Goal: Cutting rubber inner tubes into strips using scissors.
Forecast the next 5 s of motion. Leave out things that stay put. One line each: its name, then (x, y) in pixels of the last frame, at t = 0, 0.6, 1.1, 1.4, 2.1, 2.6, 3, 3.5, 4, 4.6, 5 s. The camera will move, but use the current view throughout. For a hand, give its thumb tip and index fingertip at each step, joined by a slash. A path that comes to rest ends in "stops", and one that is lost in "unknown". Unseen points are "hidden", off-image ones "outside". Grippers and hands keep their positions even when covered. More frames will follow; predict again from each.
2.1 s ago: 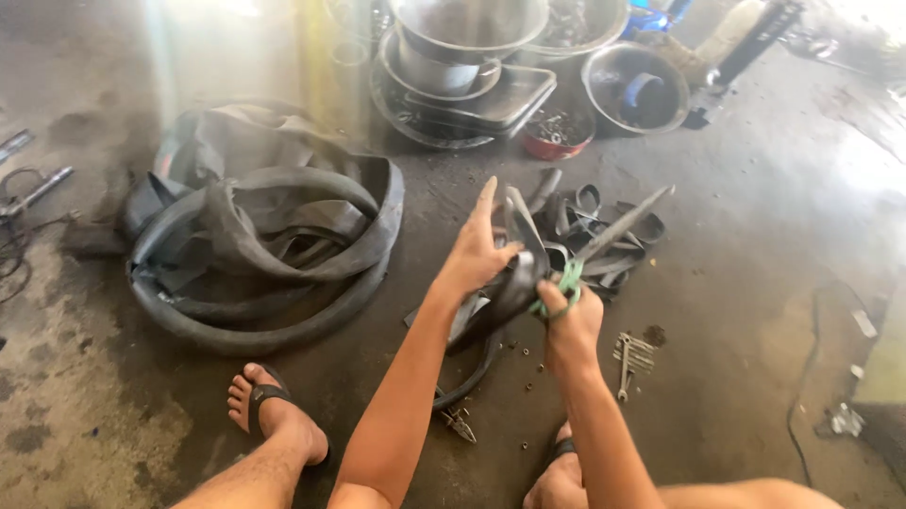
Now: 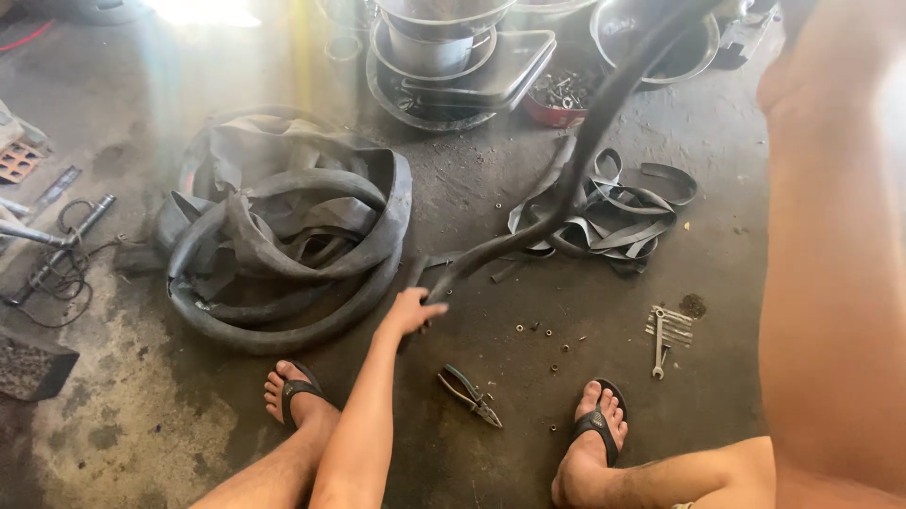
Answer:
large green-handled scissors: hidden (501, 176) (498, 229) (551, 204) (568, 207) (553, 200) (535, 194) (531, 201) (532, 196) (534, 205) (530, 261)
black rubber inner tube length: (559, 212) (460, 260) (461, 259) (494, 279) (507, 265) (502, 270) (494, 271) (494, 260) (497, 267) (488, 266) (442, 235)
left hand: (445, 306)/(434, 307) (448, 194)/(453, 174) (460, 205)/(459, 207) (489, 271)/(500, 277) (494, 271)/(501, 246) (503, 275)/(494, 268) (487, 265)/(488, 257) (495, 274)/(493, 248) (491, 293)/(496, 258) (485, 296)/(486, 261) (449, 264)/(445, 220)
right hand: outside (485, 188)/(481, 215) (478, 302)/(479, 285) (519, 252)/(524, 246) (537, 239)/(540, 235) (529, 232)/(525, 237) (507, 244)/(522, 252) (512, 260)/(518, 249) (517, 262)/(519, 247) (514, 257)/(520, 250) (547, 293)/(530, 306)

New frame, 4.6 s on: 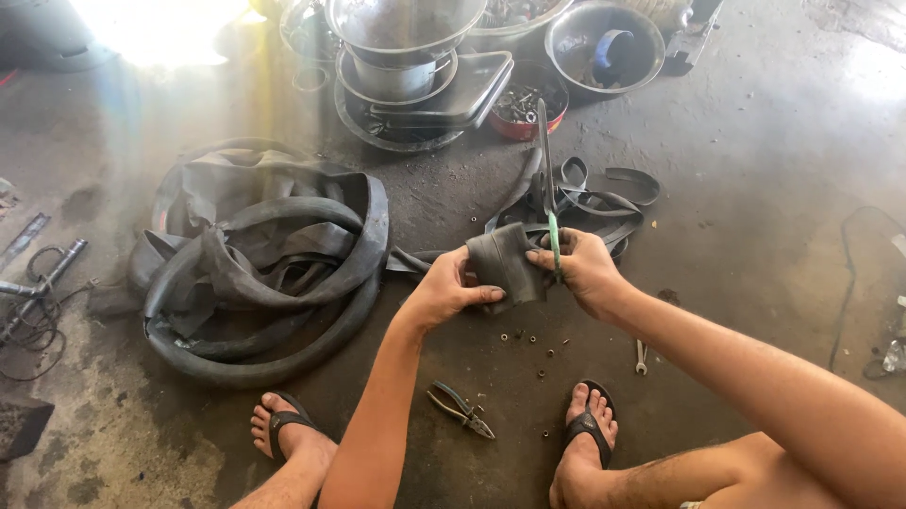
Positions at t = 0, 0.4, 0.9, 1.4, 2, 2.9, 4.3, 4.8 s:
large green-handled scissors: (549, 198) (547, 256) (541, 352) (532, 339) (530, 325) (533, 324) (531, 320) (535, 314)
black rubber inner tube length: (504, 264) (455, 235) (424, 225) (453, 239) (469, 236) stops
left hand: (502, 294)/(502, 259) (464, 264)/(458, 220) (435, 251)/(426, 206) (468, 270)/(458, 233) (483, 278)/(476, 235) (483, 278)/(476, 230) (487, 283)/(477, 229) (478, 267)/(474, 239)
right hand: (531, 253)/(537, 246) (566, 288)/(550, 303) (572, 382)/(570, 415) (553, 365)/(551, 385) (552, 354)/(553, 372) (543, 357)/(559, 369) (544, 353)/(559, 366) (546, 352)/(565, 358)

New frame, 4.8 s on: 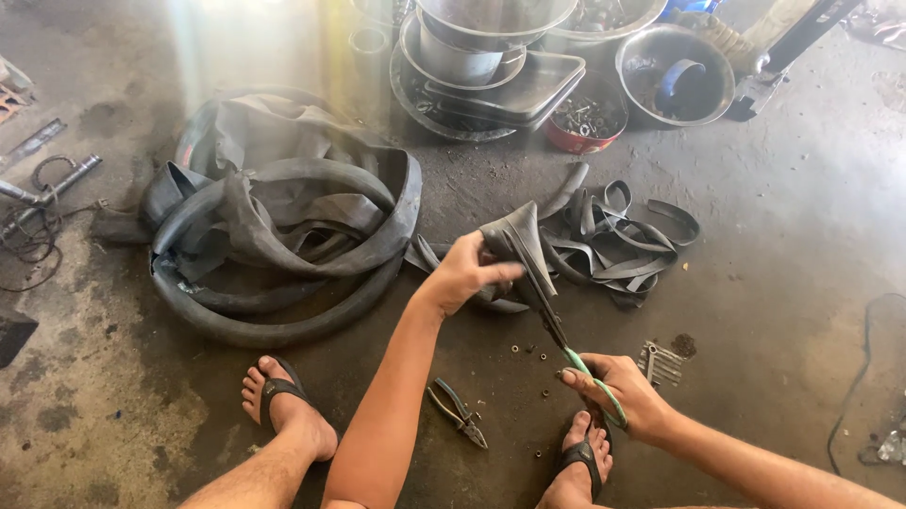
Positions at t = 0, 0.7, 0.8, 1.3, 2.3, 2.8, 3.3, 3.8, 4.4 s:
left hand: (517, 275)/(515, 245) (518, 291)/(516, 222) (520, 292)/(517, 222) (519, 290)/(514, 218) (523, 292)/(522, 227) (526, 294)/(521, 218) (521, 276)/(515, 224) (520, 263)/(521, 226) (520, 284)/(517, 217)

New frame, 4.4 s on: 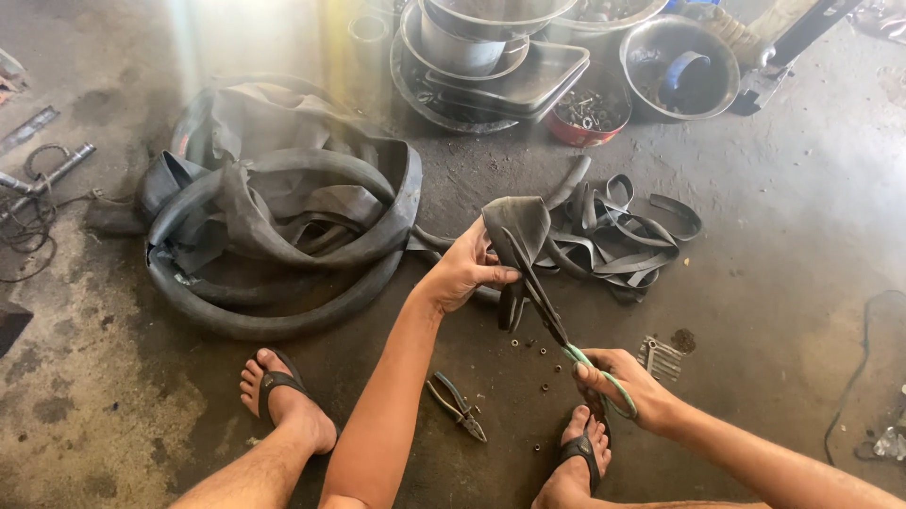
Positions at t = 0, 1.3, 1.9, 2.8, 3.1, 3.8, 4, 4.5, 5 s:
black rubber inner tube length: (517, 236) (511, 225) (503, 222) (512, 234) (508, 231) (502, 228) (509, 238) (513, 239) (505, 235)
left hand: (519, 280)/(516, 212) (522, 278)/(513, 206) (494, 236)/(498, 210) (521, 278)/(514, 231) (521, 277)/(513, 228) (501, 251)/(502, 221) (516, 275)/(514, 234) (519, 285)/(519, 237) (518, 277)/(515, 234)

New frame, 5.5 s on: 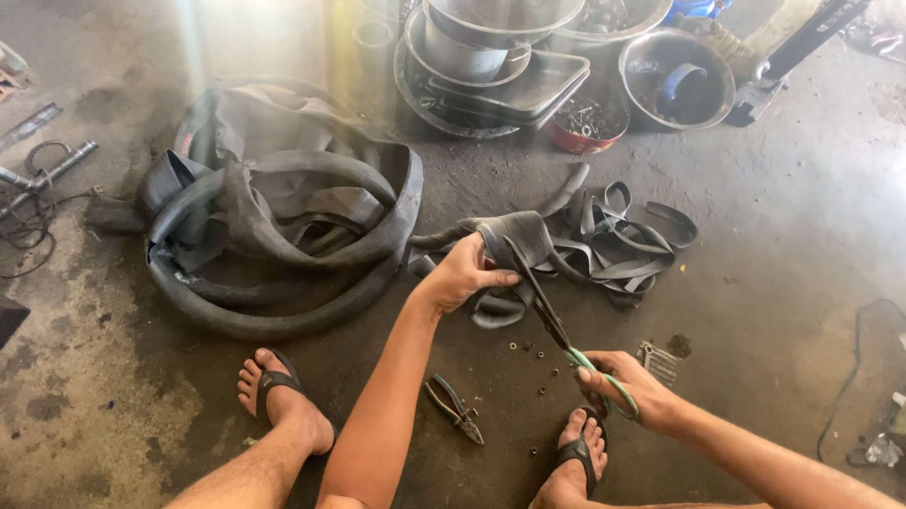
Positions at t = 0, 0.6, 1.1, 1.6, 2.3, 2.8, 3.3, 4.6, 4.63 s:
left hand: (517, 279)/(517, 239) (521, 289)/(520, 245) (518, 288)/(518, 241) (511, 276)/(511, 244) (522, 299)/(527, 252) stops

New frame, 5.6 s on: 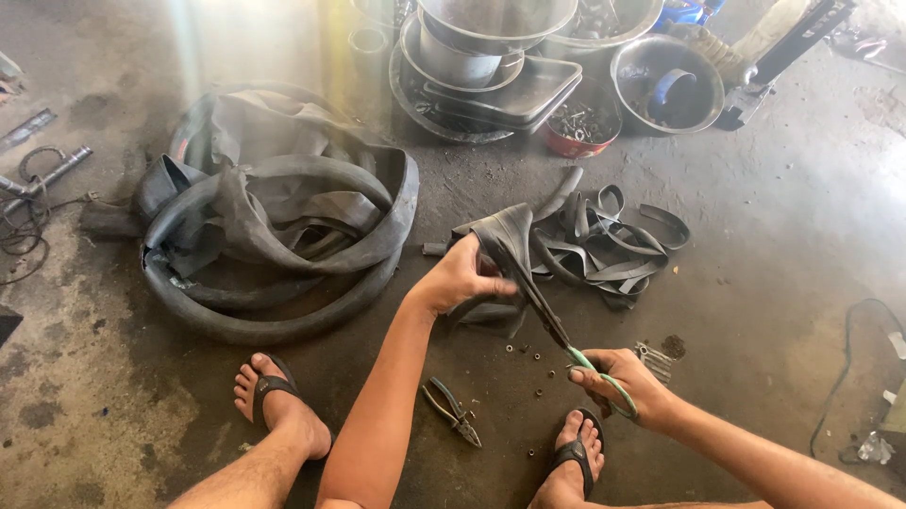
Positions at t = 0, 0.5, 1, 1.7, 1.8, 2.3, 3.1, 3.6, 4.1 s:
left hand: (513, 288)/(511, 244) (504, 268)/(500, 235) (522, 288)/(519, 243) (519, 287)/(517, 235) (519, 287)/(516, 236) (506, 261)/(504, 238) (526, 293)/(520, 244) (525, 295)/(520, 237) (506, 260)/(506, 236)

